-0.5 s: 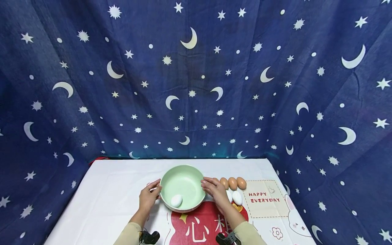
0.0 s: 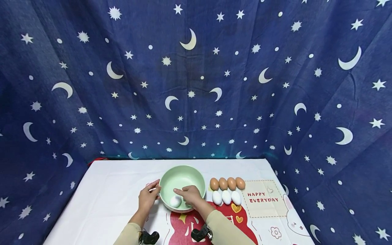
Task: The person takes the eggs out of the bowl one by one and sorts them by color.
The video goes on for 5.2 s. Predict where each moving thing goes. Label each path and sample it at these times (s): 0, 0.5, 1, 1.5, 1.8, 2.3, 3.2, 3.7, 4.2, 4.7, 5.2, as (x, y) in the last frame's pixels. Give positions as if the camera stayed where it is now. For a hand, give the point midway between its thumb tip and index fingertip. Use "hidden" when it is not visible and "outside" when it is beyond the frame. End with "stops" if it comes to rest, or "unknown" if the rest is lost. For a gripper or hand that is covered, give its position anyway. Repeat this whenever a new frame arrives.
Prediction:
white egg: (176, 201) (174, 202) (174, 202) (175, 198) (176, 194) (177, 190) (186, 194) (192, 200) (207, 199) (228, 196) (249, 199)
right hand: (178, 191) (174, 198) (174, 198) (175, 194) (176, 192) (176, 189) (187, 193) (193, 199) (209, 198) (230, 195) (250, 198)

